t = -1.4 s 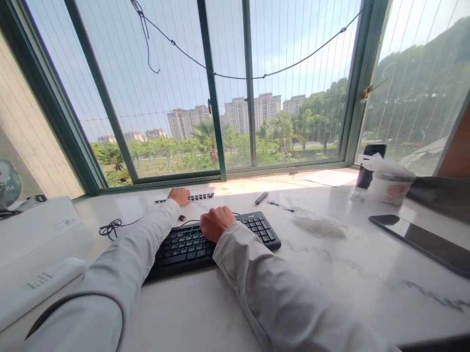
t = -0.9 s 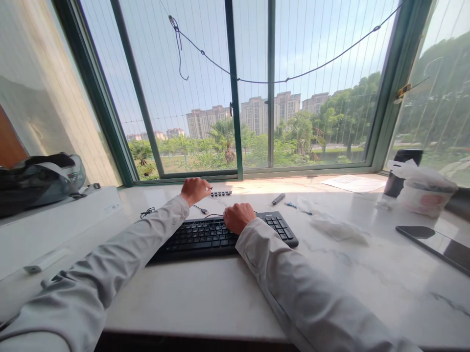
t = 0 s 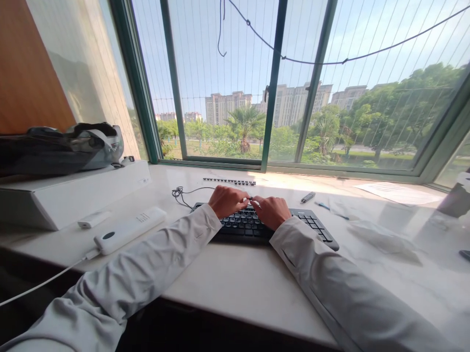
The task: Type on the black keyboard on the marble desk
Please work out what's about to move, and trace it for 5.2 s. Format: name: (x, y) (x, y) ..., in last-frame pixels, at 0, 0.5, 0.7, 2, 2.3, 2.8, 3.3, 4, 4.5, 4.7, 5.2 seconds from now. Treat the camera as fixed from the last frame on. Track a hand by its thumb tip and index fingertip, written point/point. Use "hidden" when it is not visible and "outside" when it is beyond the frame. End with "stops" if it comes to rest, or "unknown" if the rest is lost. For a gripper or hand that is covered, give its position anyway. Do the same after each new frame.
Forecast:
small black keycap: (250, 198) (251, 199) (250, 199) (242, 210) stops
left hand: (248, 201)/(248, 199) (250, 201)/(252, 198) (249, 200)/(252, 198) (240, 212)/(244, 210) (239, 211)/(244, 211) (240, 212)/(244, 210) (239, 211)/(244, 210) (239, 211)/(243, 211) (234, 211)/(243, 214) stops
right hand: (252, 203)/(256, 202) (255, 201)/(256, 200) (253, 202)/(255, 201) (248, 210)/(249, 211) (247, 213)/(247, 213) (246, 213)/(246, 214) (245, 213)/(247, 214) (247, 214)/(248, 216) (246, 215)/(249, 220) (246, 214)/(249, 219) (247, 211)/(245, 211)

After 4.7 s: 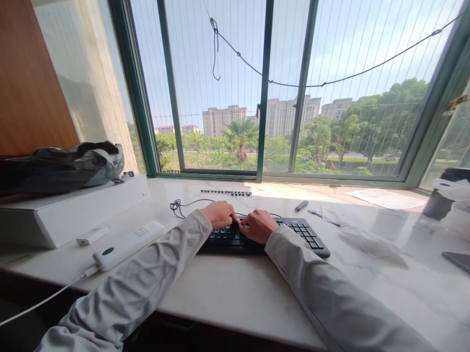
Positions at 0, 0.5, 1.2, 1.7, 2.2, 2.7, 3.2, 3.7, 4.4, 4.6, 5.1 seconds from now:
right hand: (242, 225)/(245, 229) (242, 222)/(241, 221) (243, 224)/(242, 223) (244, 224)/(243, 225) (243, 224)/(242, 224) (243, 225)/(242, 225) (242, 223)/(246, 227) (244, 220)/(244, 219) (244, 222)/(245, 222) (244, 225)/(244, 224) (240, 222)/(245, 227)

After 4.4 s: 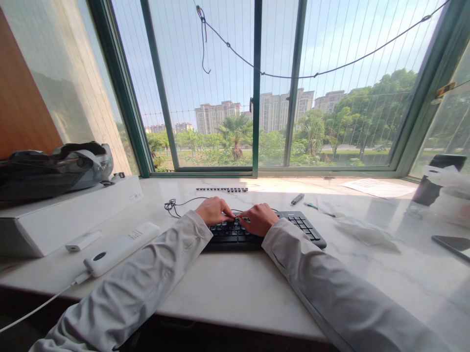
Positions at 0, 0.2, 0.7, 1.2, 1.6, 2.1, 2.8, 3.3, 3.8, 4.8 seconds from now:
left hand: (233, 219)/(234, 217) (228, 220)/(234, 218) (229, 220)/(233, 223) (227, 220)/(233, 222) (229, 216)/(234, 217) (218, 203)/(221, 206) (218, 194)/(217, 196) (228, 194)/(227, 192) (229, 192)/(227, 191) (238, 188)/(237, 187)
right hand: (240, 218)/(241, 218) (241, 221)/(240, 220) (237, 219)/(242, 223) (235, 219)/(239, 225) (236, 219)/(240, 222) (233, 219)/(236, 220) (241, 208)/(247, 216) (250, 205)/(254, 211) (248, 207)/(252, 213) (249, 204)/(252, 206)

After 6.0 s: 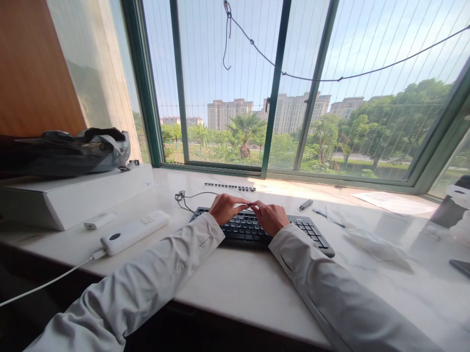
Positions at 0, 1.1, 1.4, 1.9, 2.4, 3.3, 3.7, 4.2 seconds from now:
small black keycap: (249, 205) (247, 217) (246, 217) (247, 217) (245, 219) hidden hidden hidden
left hand: (249, 207)/(250, 203) (245, 217)/(247, 215) (242, 218)/(246, 216) (242, 219)/(247, 217) (242, 219)/(246, 216) (245, 220)/(246, 218) (242, 211)/(241, 211) (237, 205)/(236, 205)
right hand: (252, 208)/(253, 205) (250, 216)/(249, 216) (248, 217)/(248, 216) (248, 217)/(248, 216) (248, 218)/(250, 222) (247, 219)/(253, 224) (248, 218)/(253, 222) (251, 216)/(252, 218)

